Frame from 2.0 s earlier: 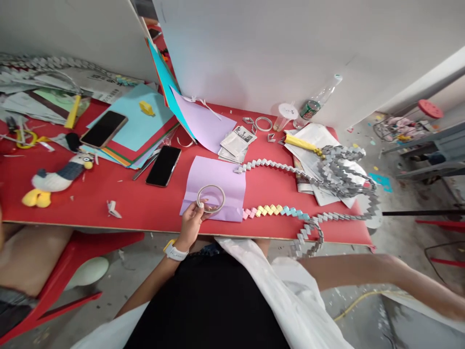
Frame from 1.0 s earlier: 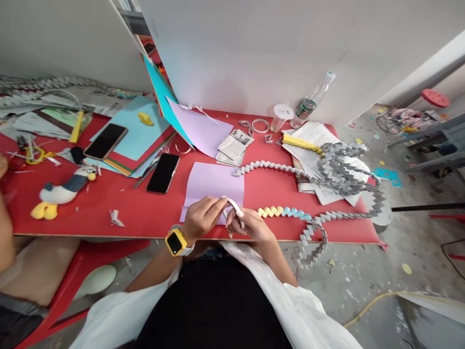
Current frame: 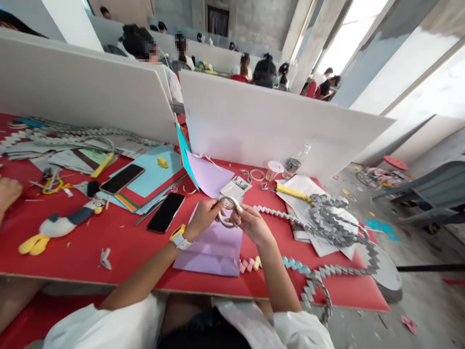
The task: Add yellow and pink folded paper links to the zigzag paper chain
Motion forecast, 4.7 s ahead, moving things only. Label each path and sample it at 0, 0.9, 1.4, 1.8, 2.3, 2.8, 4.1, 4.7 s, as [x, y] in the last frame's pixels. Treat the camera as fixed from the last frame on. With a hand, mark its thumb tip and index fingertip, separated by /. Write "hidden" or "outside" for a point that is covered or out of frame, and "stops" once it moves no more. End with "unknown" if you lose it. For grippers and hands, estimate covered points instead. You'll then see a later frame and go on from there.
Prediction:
white tape roll: [229, 211] [237, 178] [236, 176] [231, 173] [252, 184] [255, 197] [234, 197] [240, 191]
left hand: [224, 201]/[228, 204] [230, 186]/[228, 174] [226, 183]/[223, 179] [228, 183]/[230, 180] [244, 200]/[254, 198] [249, 210]/[258, 210] [229, 180]/[231, 181] [239, 202]/[239, 205]
right hand: [238, 208]/[228, 209] [228, 189]/[224, 180] [226, 187]/[224, 169] [230, 184]/[225, 175] [256, 193]/[252, 194] [261, 204]/[260, 205] [243, 194]/[244, 198] [238, 188]/[239, 192]

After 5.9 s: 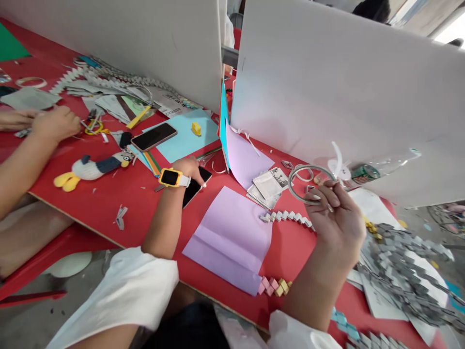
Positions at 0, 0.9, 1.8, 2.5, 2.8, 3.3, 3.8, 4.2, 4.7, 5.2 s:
white tape roll: [312, 184] [273, 203] [287, 191] [308, 179] [347, 174] [311, 193] [305, 209] stops
strip of white tape: hidden hidden hidden [297, 187] [296, 189] [267, 204] [249, 289] [243, 290] [247, 296] [244, 345]
right hand: [333, 184]/[336, 185] [290, 206]/[290, 214] [294, 195]/[286, 195] [314, 188]/[306, 173] [352, 195]/[349, 175] [308, 196]/[305, 191] [287, 275]/[281, 258] [262, 298]/[263, 281] [256, 291]/[254, 284] [254, 292]/[258, 275]

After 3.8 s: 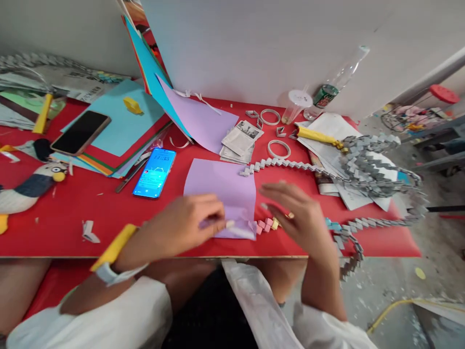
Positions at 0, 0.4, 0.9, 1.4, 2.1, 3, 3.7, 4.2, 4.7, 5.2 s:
strip of white tape: [240, 231] [241, 237] [246, 240] [254, 273] [243, 245] [241, 238] [244, 228] [244, 228] [241, 227] [236, 226]
left hand: [224, 219]/[215, 223] [224, 235]/[220, 241] [235, 236]/[230, 241] [242, 261]/[235, 266] [226, 243]/[226, 249] [228, 235]/[225, 240] [232, 226]/[227, 230] [231, 225]/[226, 229] [231, 225]/[227, 229] [222, 231]/[227, 209]
right hand: [270, 206]/[260, 192] [261, 236]/[256, 223] [255, 233]/[251, 229] [253, 235]/[252, 220] [256, 231]/[255, 230] [254, 233]/[249, 223] [255, 234]/[251, 218] [257, 235]/[251, 219] [252, 230]/[247, 222] [253, 229]/[247, 222]

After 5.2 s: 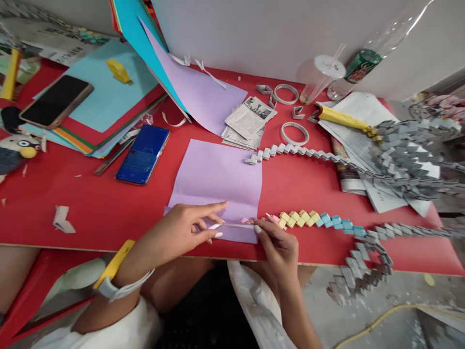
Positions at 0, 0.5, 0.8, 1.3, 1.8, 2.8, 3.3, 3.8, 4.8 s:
strip of white tape: [237, 225] [234, 224] [232, 228] [233, 223] [232, 223] [232, 223] [222, 223] [222, 221] [221, 219]
left hand: [219, 230]/[227, 203] [212, 225]/[216, 188] [205, 226]/[207, 214] [211, 217]/[218, 208] [208, 217]/[215, 209] [207, 218]/[213, 208] [207, 225]/[211, 221] [210, 221]/[208, 224] [211, 218]/[210, 220]
right hand: [259, 229]/[251, 221] [259, 229]/[253, 220] [259, 230]/[253, 220] [259, 230]/[253, 221] [259, 231]/[252, 222] [258, 233]/[253, 222] [233, 227]/[230, 206] [232, 221]/[228, 204] [232, 219]/[227, 207]

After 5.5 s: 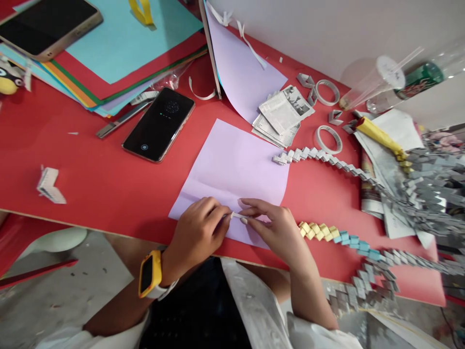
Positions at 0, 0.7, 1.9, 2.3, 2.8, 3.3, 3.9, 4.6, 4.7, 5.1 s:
strip of white tape: [237, 215] [237, 216] [222, 219] [221, 217] [221, 217] [224, 219] [223, 218] [214, 217] stops
left hand: [229, 216]/[230, 216] [229, 216]/[229, 216] [217, 220]/[211, 199] [207, 214]/[207, 211] [208, 215]/[208, 214] [216, 217]/[203, 221] [217, 215]/[204, 221] [205, 215]/[206, 212] stops
right hand: [249, 218]/[239, 201] [250, 218]/[239, 203] [243, 219]/[226, 220] [241, 221]/[227, 221] [241, 222]/[226, 220] [241, 222]/[223, 219] [242, 222]/[228, 225] [224, 221]/[217, 219] stops

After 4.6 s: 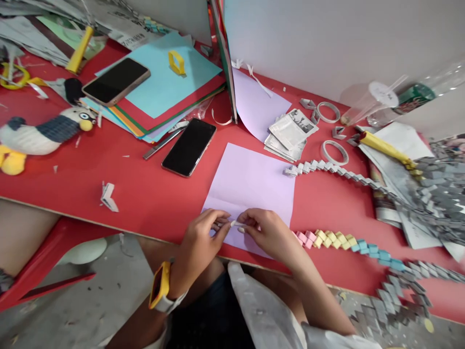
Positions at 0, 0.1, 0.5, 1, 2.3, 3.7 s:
strip of white tape: [236, 224] [237, 224] [237, 223] [235, 222] [231, 217] [232, 215]
left hand: [228, 222]/[229, 219] [229, 221]/[228, 219] [230, 220]/[232, 220] [227, 221]/[227, 212] [223, 215]/[222, 203] [219, 212]/[223, 213]
right hand: [245, 227]/[238, 225] [245, 227]/[238, 225] [246, 227]/[237, 224] [246, 225]/[238, 226] [241, 219]/[234, 221] [241, 221]/[228, 218]

